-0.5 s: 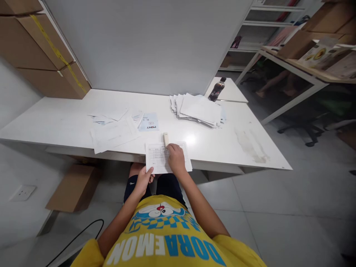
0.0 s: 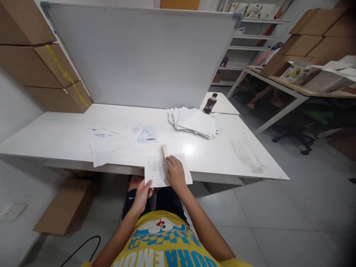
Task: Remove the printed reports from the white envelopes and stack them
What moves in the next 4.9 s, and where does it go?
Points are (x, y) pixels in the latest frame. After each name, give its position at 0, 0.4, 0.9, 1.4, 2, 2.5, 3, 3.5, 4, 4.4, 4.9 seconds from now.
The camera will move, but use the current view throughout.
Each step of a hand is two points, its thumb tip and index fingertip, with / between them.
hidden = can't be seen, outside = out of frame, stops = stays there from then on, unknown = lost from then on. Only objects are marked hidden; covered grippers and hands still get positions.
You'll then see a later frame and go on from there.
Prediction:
white sheets with printed table: (166, 171) (168, 168) (203, 123) (193, 121) stops
white sheets with faint print: (113, 148) (113, 148) (113, 148) (113, 148) (113, 148) (119, 156) (119, 157) (116, 154) (116, 154) (118, 156) (150, 185)
left hand: (153, 179)/(152, 181) (149, 177)/(153, 180) (144, 152)/(138, 143) (142, 152)/(138, 145) (137, 154)/(138, 148) (145, 157)/(143, 150) (146, 155)/(144, 148) (142, 154)/(144, 151) (141, 153)/(143, 151) (140, 157)/(144, 152) (170, 208)/(180, 204)
right hand: (172, 169)/(163, 161) (174, 186)/(163, 176) (216, 138)/(213, 133) (191, 138)/(190, 129) (179, 149)/(179, 143) (178, 148)/(179, 143) (178, 148)/(179, 143) (178, 148)/(178, 143) (178, 148)/(178, 143) (182, 149)/(178, 147) (168, 187)/(165, 182)

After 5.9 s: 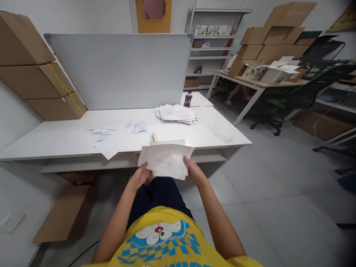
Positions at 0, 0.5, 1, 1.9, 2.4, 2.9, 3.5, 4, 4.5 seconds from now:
white sheets with faint print: (165, 160) (167, 161) (166, 156) (162, 136) (167, 155) (174, 145) (170, 146) (167, 147) (155, 119)
left hand: (148, 160)/(155, 159) (149, 163)/(151, 161) (152, 162)/(151, 158) (148, 149)/(148, 149) (154, 165)/(156, 167) (163, 155)/(163, 159) (160, 155)/(160, 158) (159, 166)/(159, 166) (147, 141)/(150, 144)
right hand: (184, 155)/(175, 159) (184, 161)/(180, 163) (181, 155)/(178, 155) (176, 141)/(175, 141) (183, 158)/(183, 155) (163, 143)/(157, 137) (158, 145)/(153, 144) (160, 161)/(154, 151) (163, 139)/(153, 132)

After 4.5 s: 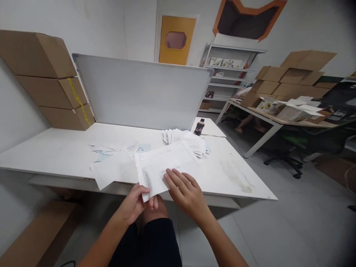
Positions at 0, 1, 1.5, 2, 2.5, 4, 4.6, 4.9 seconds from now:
white sheets with faint print: (166, 168) (189, 142) stops
light blue PONY report: (144, 148) (144, 148) (145, 160) (137, 181) (118, 170) (155, 191) (156, 173) (159, 177)
left hand: (151, 190)/(153, 195) (154, 167)/(151, 161) (148, 172)/(148, 165) (141, 193)/(148, 185) (110, 195)/(116, 181) (140, 198)/(154, 192) (143, 180)/(129, 166) (143, 176)/(140, 167)
right hand: (172, 190)/(160, 181) (184, 156)/(184, 149) (181, 170)/(180, 165) (182, 172)/(181, 167) (182, 171)/(181, 166) (169, 191)/(167, 184) (173, 180)/(168, 179) (175, 181)/(173, 177)

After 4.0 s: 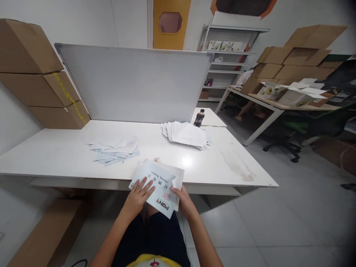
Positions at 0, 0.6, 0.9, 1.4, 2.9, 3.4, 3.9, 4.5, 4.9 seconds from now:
light blue PONY report: (157, 187) (156, 169) (161, 171) (166, 192) (170, 187) (171, 185) (166, 197) (196, 163) (186, 130)
cream stapler: (157, 159) (157, 159) (157, 159) (157, 159) (157, 159) (161, 166) stops
left hand: (142, 194)/(156, 187) (144, 176)/(128, 163) (144, 172)/(140, 163) (144, 191)/(145, 188) (158, 191)/(158, 189) (157, 188)/(158, 187) (151, 199)/(152, 197) (140, 168)/(141, 168) (144, 162)/(143, 157)
right hand: (171, 186)/(169, 179) (174, 174)/(170, 174) (176, 175)/(174, 171) (186, 189)/(184, 184) (182, 172)/(178, 163) (168, 177)/(161, 171) (168, 185)/(161, 178) (214, 174)/(209, 162) (191, 141)/(188, 136)

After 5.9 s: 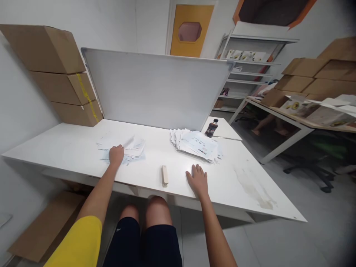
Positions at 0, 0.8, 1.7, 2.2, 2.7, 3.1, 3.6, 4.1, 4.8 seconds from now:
plain white sheets: (118, 143) (159, 198) (166, 183) (171, 176) (167, 191) (178, 206) (189, 197) (188, 197) (163, 212)
left hand: (123, 148)/(122, 149) (152, 221)/(155, 209) (151, 178)/(148, 173) (149, 177)/(146, 172) (147, 189)/(146, 190) (159, 204)/(160, 203) (170, 195)/(168, 200) (168, 195)/(167, 199) (149, 202)/(151, 201)
right hand: (188, 172)/(192, 166) (168, 211)/(169, 202) (184, 191)/(184, 186) (189, 186)/(187, 186) (190, 203)/(188, 200) (205, 214)/(205, 207) (173, 188)/(167, 176) (169, 190)/(166, 176) (164, 236)/(159, 216)

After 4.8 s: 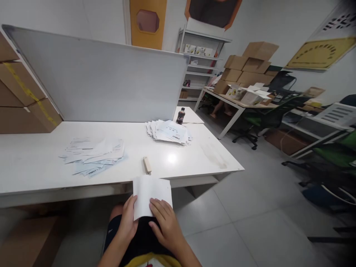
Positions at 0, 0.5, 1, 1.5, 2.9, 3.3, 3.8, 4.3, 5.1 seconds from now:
plain white sheets: (152, 197) (156, 153) (170, 127) (172, 132) stops
white printed form sheets: hidden hidden (99, 150) (98, 150) (149, 168) (152, 171) (159, 180) (166, 189) (173, 178)
left hand: (137, 195)/(139, 194) (111, 150)/(105, 147) (99, 150)/(99, 149) (107, 154)/(108, 154) (130, 173)/(131, 170) (131, 181)/(133, 180) (134, 190)/(136, 187) (156, 193)/(156, 195) (159, 182)/(156, 187)
right hand: (157, 218)/(149, 202) (173, 161)/(165, 152) (170, 136)/(168, 131) (165, 154)/(162, 150) (166, 169)/(164, 168) (172, 173)/(169, 173) (178, 186)/(175, 182) (183, 179)/(183, 169) (155, 177)/(147, 174)

